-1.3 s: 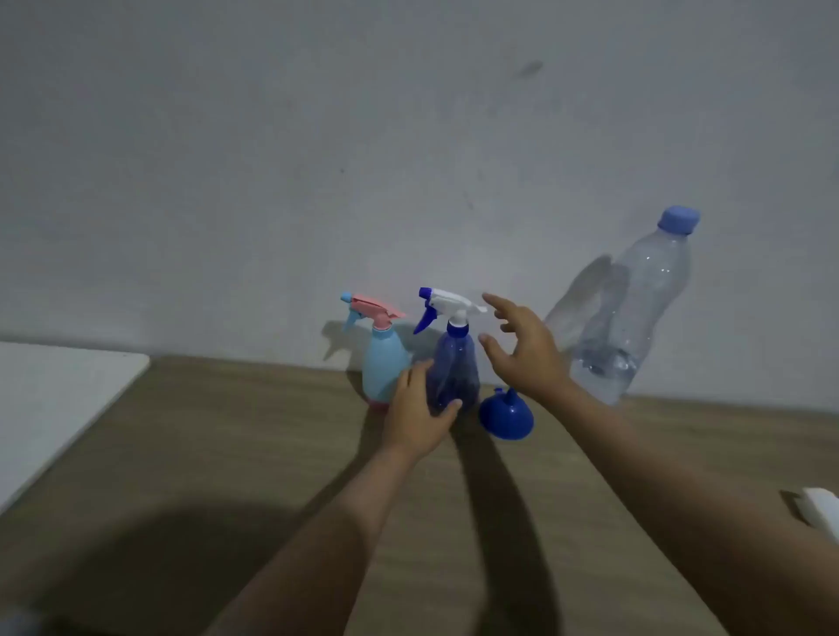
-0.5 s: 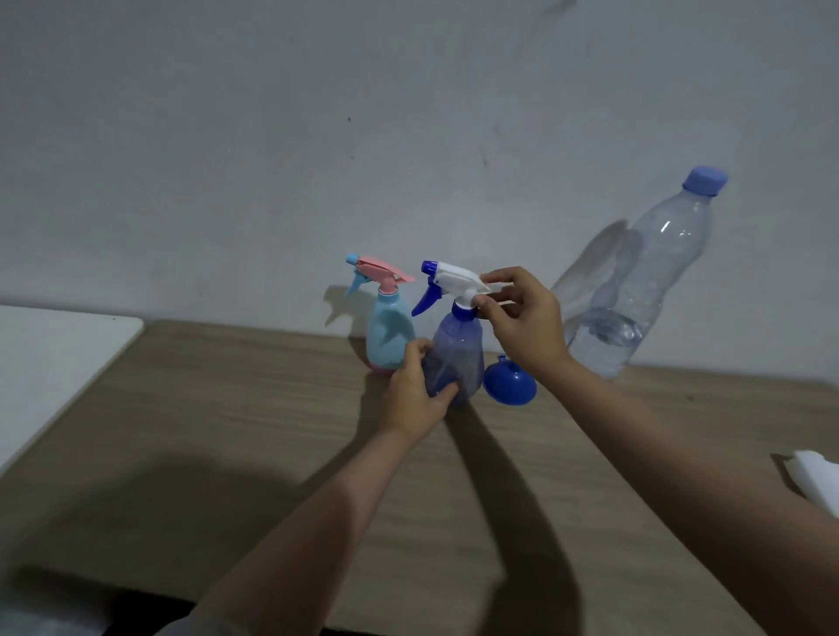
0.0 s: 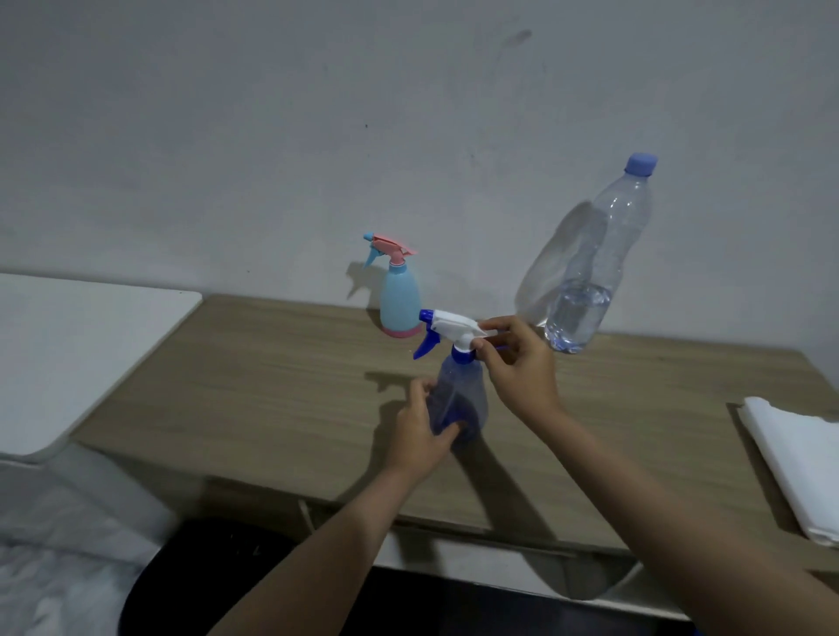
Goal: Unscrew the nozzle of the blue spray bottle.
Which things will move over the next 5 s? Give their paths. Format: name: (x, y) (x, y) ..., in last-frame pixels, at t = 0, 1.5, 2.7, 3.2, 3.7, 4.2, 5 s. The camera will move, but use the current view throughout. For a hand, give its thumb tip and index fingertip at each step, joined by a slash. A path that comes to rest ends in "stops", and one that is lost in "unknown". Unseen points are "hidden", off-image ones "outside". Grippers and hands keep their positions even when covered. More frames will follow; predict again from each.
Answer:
white and blue spray nozzle: (454, 329) (468, 339) (466, 335) (480, 342) (484, 340) (602, 226) (530, 391)
right hand: (477, 341)/(480, 327) (458, 365)/(476, 340) (451, 361)/(474, 344) (456, 367)/(476, 334) (459, 362)/(467, 336) (553, 227)/(579, 223) (521, 406)/(544, 407)

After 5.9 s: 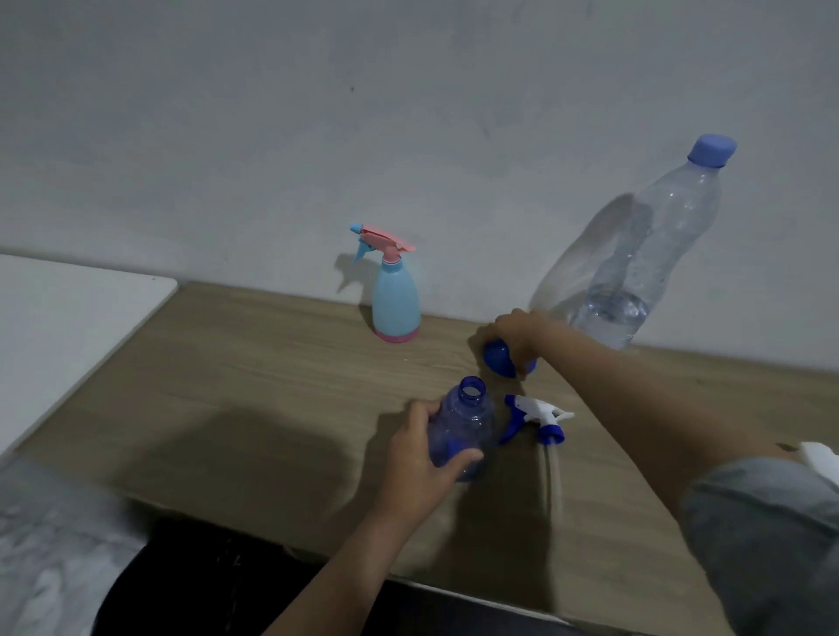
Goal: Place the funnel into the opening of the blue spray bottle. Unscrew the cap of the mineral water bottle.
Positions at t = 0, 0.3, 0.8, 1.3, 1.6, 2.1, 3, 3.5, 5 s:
blue plastic funnel: (506, 358) (487, 329) (507, 339) (487, 360) (477, 372) (470, 368) (476, 361) stops
clear mineral water bottle: (649, 254) (649, 254) (649, 254) (649, 254) (649, 254) (649, 254) (645, 266) (696, 279) (751, 416)
light blue bottle cap: (712, 150) (712, 150) (712, 150) (712, 150) (712, 150) (712, 150) (710, 153) (790, 159) outside
left hand: (479, 453)/(448, 412) (477, 452)/(447, 410) (480, 453)/(447, 413) (472, 444)/(440, 409) (471, 443)/(442, 416) (476, 448)/(436, 402) (700, 272)/(632, 214) (746, 280)/(688, 233) (819, 441)/(749, 362)
right hand: (524, 378)/(491, 342) (491, 356)/(472, 308) (506, 359)/(530, 307) (476, 390)/(514, 316) (470, 406)/(499, 327) (465, 413)/(504, 318) (695, 173)/(706, 137) (757, 172)/(780, 154) outside

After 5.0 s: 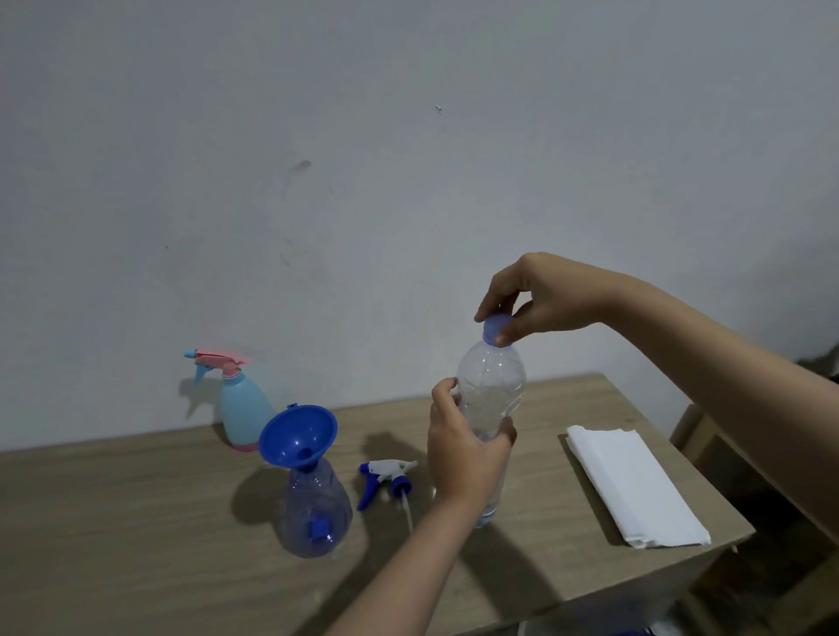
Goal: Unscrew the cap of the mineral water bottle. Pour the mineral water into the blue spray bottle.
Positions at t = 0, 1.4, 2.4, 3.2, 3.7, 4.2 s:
clear mineral water bottle: (486, 417) (488, 414) (444, 427) (466, 494) (477, 485) (484, 478)
light blue bottle cap: (497, 329) (528, 503) (518, 508) stops
left hand: (514, 419)/(464, 382) (511, 420)/(462, 384) (341, 454)/(260, 420) (337, 449)/(279, 412) stops
right hand: (496, 339)/(478, 322) (519, 512)/(532, 487) (411, 419)/(456, 332) (390, 493)/(340, 389) (393, 485)/(332, 391) (399, 480)/(333, 391)

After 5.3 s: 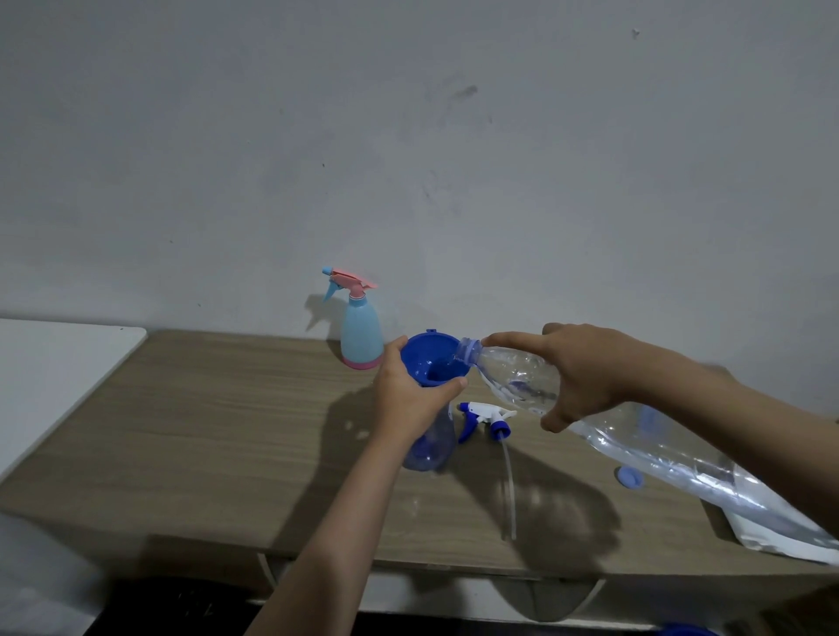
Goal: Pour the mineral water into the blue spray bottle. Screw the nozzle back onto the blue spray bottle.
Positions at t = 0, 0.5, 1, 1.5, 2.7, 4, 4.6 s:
translucent blue spray bottle: (431, 441) (431, 441) (431, 441) (431, 441) (416, 425) (382, 422) (382, 422)
white and blue spray nozzle: (488, 414) (488, 414) (488, 414) (488, 414) (488, 414) (483, 414) (483, 373)
blue plastic funnel: (434, 359) (435, 358) (434, 360) (434, 358) (433, 338) (433, 490) (433, 490)
clear mineral water bottle: (636, 435) (612, 441) (594, 373) (593, 371) stops
left hand: (466, 376)/(419, 334) (467, 377)/(423, 336) (465, 378)/(415, 334) (464, 378)/(413, 336) (432, 423)/(408, 396) (396, 427)/(374, 399) (396, 429)/(374, 400)
right hand: (537, 423)/(483, 329) (524, 421)/(489, 315) (549, 366)/(594, 265) (563, 354)/(654, 287) (430, 368)/(408, 311) (484, 419)/(496, 395) (485, 384)/(498, 357)

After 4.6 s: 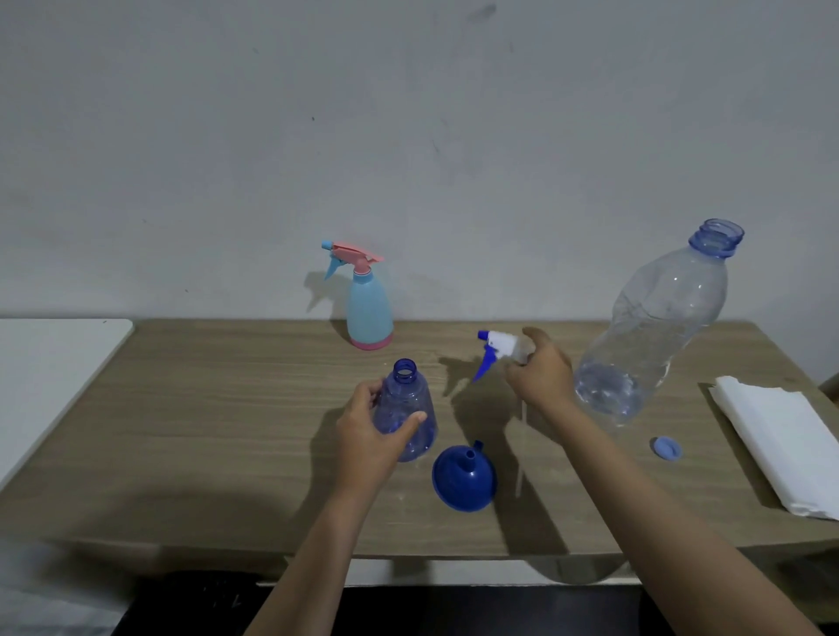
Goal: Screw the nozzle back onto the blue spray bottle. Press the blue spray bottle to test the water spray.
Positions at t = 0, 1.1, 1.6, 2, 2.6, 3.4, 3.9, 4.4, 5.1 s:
translucent blue spray bottle: (405, 412) (404, 416) (403, 419) (404, 419) (403, 421) (401, 421) (403, 416) (406, 420) (370, 548)
white and blue spray nozzle: (505, 346) (396, 342) (392, 350) (411, 341) (410, 342) (411, 342) (411, 343) (417, 327) (300, 444)
left hand: (422, 419)/(395, 388) (424, 412)/(394, 386) (423, 413)/(397, 387) (423, 414)/(397, 391) (424, 414)/(397, 393) (423, 415)/(396, 391) (421, 418)/(398, 392) (395, 451)/(356, 413) (235, 517)/(189, 513)
right hand: (512, 361)/(523, 329) (398, 362)/(409, 326) (387, 377)/(426, 322) (394, 386)/(415, 360) (393, 384)/(410, 359) (399, 382)/(401, 359) (400, 376)/(441, 347) (395, 342)/(411, 319) (298, 467)/(299, 470)

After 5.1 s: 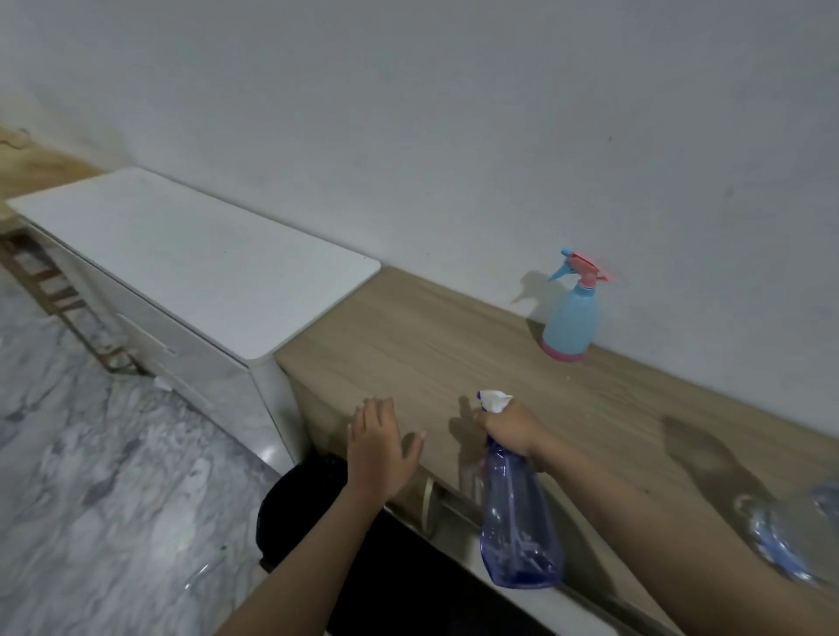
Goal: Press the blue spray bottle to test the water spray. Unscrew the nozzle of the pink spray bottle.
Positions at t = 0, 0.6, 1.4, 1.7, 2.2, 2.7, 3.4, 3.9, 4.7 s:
translucent blue spray bottle: (518, 518) (517, 525) (583, 436) (639, 422) (664, 368) (666, 358) stops
white and blue spray nozzle: (494, 403) (488, 402) (632, 319) (690, 297) (707, 279) (689, 286) (700, 288) stops
pink and light blue spray bottle: (573, 313) (573, 313) (573, 313) (573, 313) (573, 313) (573, 313) (579, 311) (575, 315) (579, 434)
left hand: (422, 432)/(388, 413) (413, 442)/(375, 413) (553, 429)/(515, 373) (643, 446)/(621, 385) (668, 390)/(657, 352) (666, 373)/(654, 344) (586, 338)/(564, 305) (579, 337)/(562, 307) (578, 474)/(562, 426)
right hand: (481, 421)/(479, 424) (475, 423)/(472, 421) (599, 314)/(622, 317) (683, 294)/(722, 291) (704, 283)/(736, 287) (706, 291)/(714, 285) (602, 279)/(603, 266) (599, 282)/(603, 280) (596, 412)/(619, 402)

